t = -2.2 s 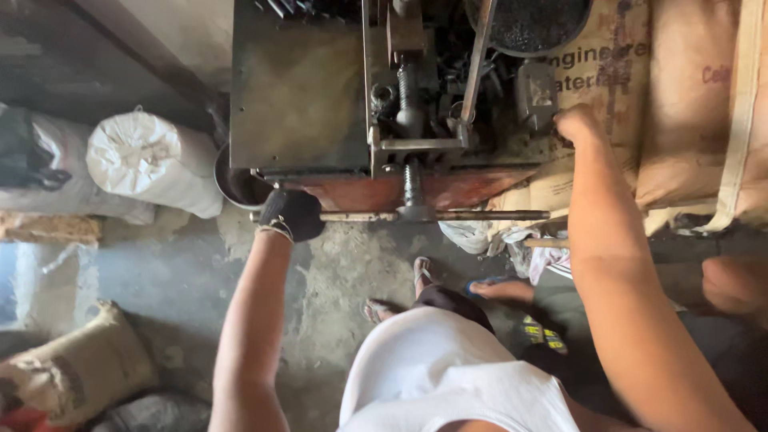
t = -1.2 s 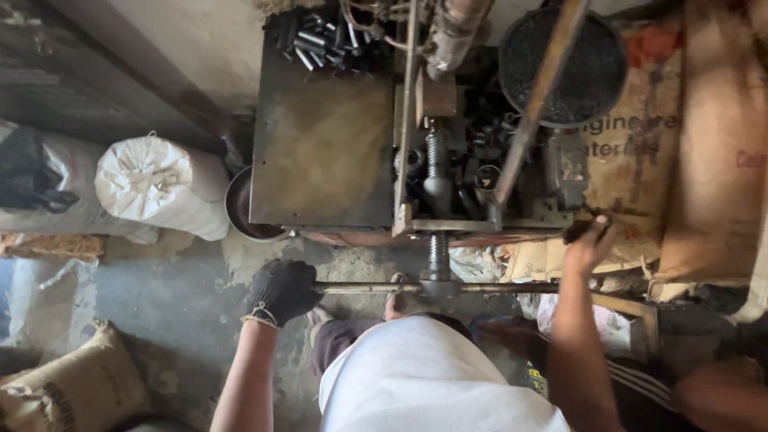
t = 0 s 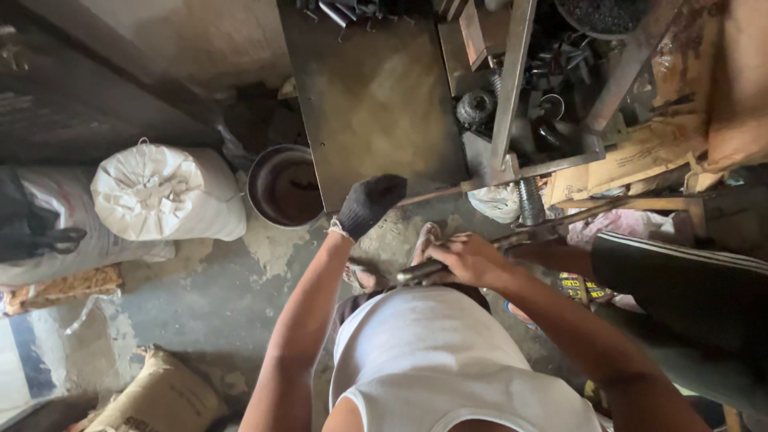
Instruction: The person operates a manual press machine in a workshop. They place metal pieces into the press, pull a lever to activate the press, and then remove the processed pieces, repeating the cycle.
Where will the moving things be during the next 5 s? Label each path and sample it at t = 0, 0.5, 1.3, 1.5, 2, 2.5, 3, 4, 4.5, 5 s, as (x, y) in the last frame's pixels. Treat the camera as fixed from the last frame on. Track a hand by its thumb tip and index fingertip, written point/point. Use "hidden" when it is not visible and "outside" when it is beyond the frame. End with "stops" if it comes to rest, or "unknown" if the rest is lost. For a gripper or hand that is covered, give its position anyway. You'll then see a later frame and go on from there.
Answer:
metal screw crank with long crossbar handle: (534, 232) (531, 245) (548, 263) stops
square metal mold block: (474, 36) (474, 36) (478, 43) (479, 49) (423, 88) (377, 119) (381, 120) (449, 103) (449, 103) (400, 133)
metal mold insert with guide pins: hidden hidden hidden hidden hidden (350, 102) (353, 104) hidden hidden (351, 149)
small metal mold end plate: hidden hidden hidden hidden hidden (394, 144) (422, 180) (566, 169) (565, 175) hidden
left hand: (403, 191)/(403, 181) (395, 207)/(397, 196) (501, 48)/outside (499, 81)/outside (428, 122)/(407, 54) (362, 118)/(335, 88) (363, 118)/(333, 89) (474, 73)/(476, 57) (404, 69)/(411, 61) (370, 180)/(342, 122)
right hand: (426, 284)/(423, 260) (419, 250)/(419, 238) (519, 40)/(517, 40) (508, 64)/(502, 59) (561, 113)/(566, 106) (371, 157)/(406, 115) (402, 194)/(436, 159) (556, 155)/(563, 150) (554, 157)/(559, 152) (418, 183)/(423, 152)

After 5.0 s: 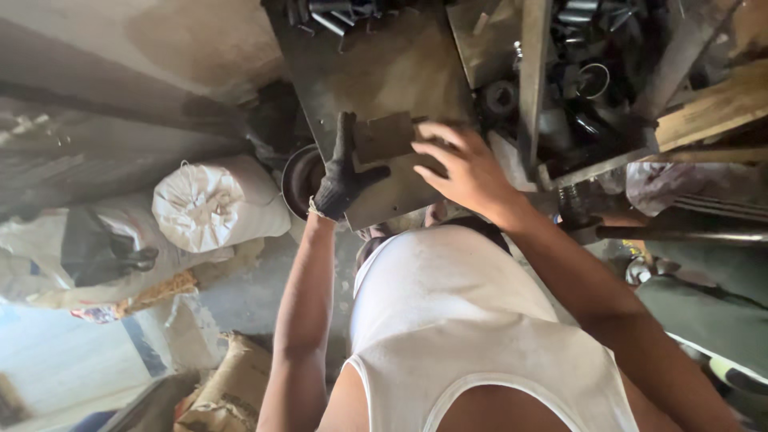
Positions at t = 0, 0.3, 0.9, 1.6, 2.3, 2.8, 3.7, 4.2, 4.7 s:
square metal mold block: (385, 137) (355, 145) (429, 163) (457, 150) (448, 163) (443, 160) hidden hidden hidden
left hand: (381, 171)/(345, 117) (379, 164)/(358, 112) (433, 166)/(446, 127) (448, 173)/(455, 125) (445, 182)/(459, 136) (446, 185)/(459, 132) (455, 179)/(464, 146) (448, 192)/(455, 143) (449, 197)/(455, 137)
right hand: (424, 172)/(424, 141) (387, 151)/(378, 107) (420, 177)/(444, 127) (429, 173)/(461, 117) (428, 180)/(444, 146) (428, 174)/(444, 145) (442, 180)/(442, 157) (426, 187)/(435, 153) (427, 180)/(432, 154)

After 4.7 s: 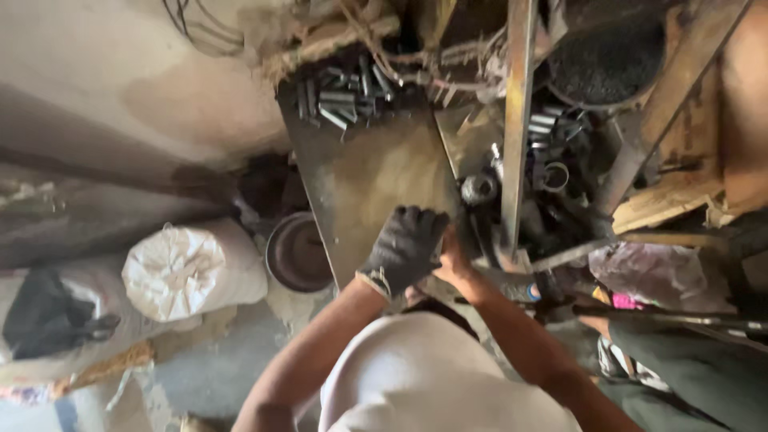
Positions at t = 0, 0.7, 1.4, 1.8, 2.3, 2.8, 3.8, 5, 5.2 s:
square metal mold block: hidden hidden (430, 227) (383, 211) (365, 203) (367, 210) (414, 246) (424, 217) (433, 217)
metal mold insert with guide pins: hidden hidden hidden (357, 196) (339, 190) (342, 194) (336, 185) (335, 176) (335, 176)
left hand: (441, 268)/(447, 216) (448, 284)/(458, 241) (429, 240)/(435, 200) (357, 202)/(353, 167) (354, 167)/(341, 169) (352, 165)/(343, 169) (331, 144)/(320, 143) (420, 203)/(424, 192) (451, 208)/(446, 203)
right hand: (417, 250)/(423, 227) (422, 256)/(429, 229) (471, 272)/(480, 249) (442, 271)/(450, 242) (366, 228)/(375, 181) (366, 231)/(379, 189) (420, 268)/(413, 224) (422, 239)/(418, 238) (428, 238)/(423, 238)

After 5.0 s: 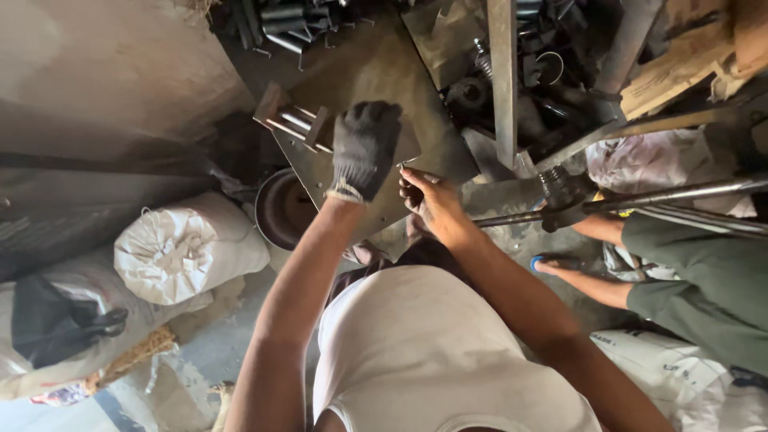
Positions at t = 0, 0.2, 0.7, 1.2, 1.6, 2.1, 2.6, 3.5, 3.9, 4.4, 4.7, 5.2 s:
square metal mold block: (402, 142) (411, 142) (412, 143) (415, 142) (415, 145) (410, 147) (409, 145) (404, 144) (385, 146) stops
black cylindrical handle with wire stem: hidden hidden hidden hidden hidden (417, 159) (423, 160) (465, 229) (467, 219) (407, 226) (304, 120) hidden
left hand: (395, 129)/(398, 115) (432, 129)/(426, 125) (436, 109)/(419, 122) (436, 109)/(417, 121) (436, 116)/(419, 120) (430, 125)/(420, 119) (432, 112)/(415, 118) (430, 118)/(417, 118) (437, 220)/(448, 216) (413, 235)/(412, 207) (311, 117)/(321, 119) outside
right hand: (407, 172)/(403, 172) (414, 170)/(410, 171) (416, 161)/(411, 163) (420, 164)/(420, 164) (423, 166)/(419, 170) (449, 196)/(443, 192) (414, 158)/(419, 157) (468, 246)/(471, 234) (469, 225)/(468, 219) (427, 217)/(418, 207) (470, 193)/(459, 192) (583, 204)/(574, 175)

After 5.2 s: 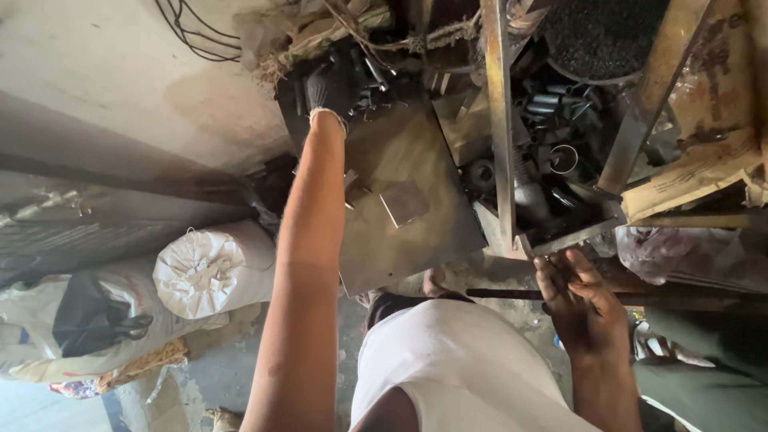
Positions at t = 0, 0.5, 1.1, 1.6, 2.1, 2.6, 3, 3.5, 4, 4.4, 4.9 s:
metal mold insert with guide pins: (352, 187) (352, 187) (328, 184) (333, 194) stops
left hand: (352, 64)/(352, 56) (329, 146)/(324, 126) (306, 160)/(307, 152) (317, 170)/(316, 159) (323, 177)/(325, 163) (305, 215)/(292, 201) (326, 229)/(303, 215) (329, 234)/(306, 217) (330, 231)/(309, 215) (334, 232)/(314, 214) (335, 232)/(316, 214)
right hand: (577, 284)/(570, 256) (574, 261)/(576, 244) (552, 139)/(554, 125) (703, 68)/(712, 55) (435, 236)/(439, 213) (454, 189)/(490, 164) (452, 186)/(480, 161) (357, 202)/(327, 189) (366, 199)/(344, 184) (359, 238)/(342, 209) (364, 240)/(348, 216)

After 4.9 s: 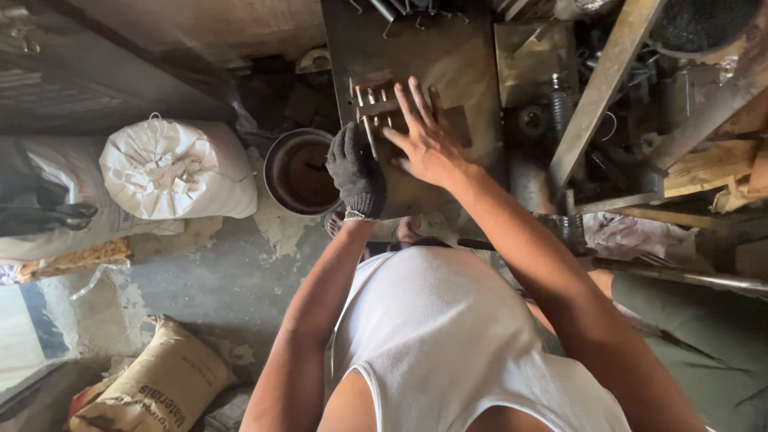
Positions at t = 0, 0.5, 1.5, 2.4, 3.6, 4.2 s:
square metal mold block: (451, 128) (451, 128) (459, 131) (448, 136) (398, 124) (427, 154)
metal mold insert with guide pins: (374, 108) (374, 108) (374, 108) (384, 127) (369, 107) (380, 131)
left hand: (367, 148)/(352, 122) (347, 140)/(329, 120) (447, 139)/(452, 115) (400, 90)/(399, 86) (385, 98)/(382, 101) (471, 77)/(466, 54)
right hand: (396, 164)/(385, 133) (466, 183)/(481, 154) (461, 191)/(452, 163) (455, 186)/(456, 150) (388, 136)/(415, 109) (505, 202)/(524, 172)

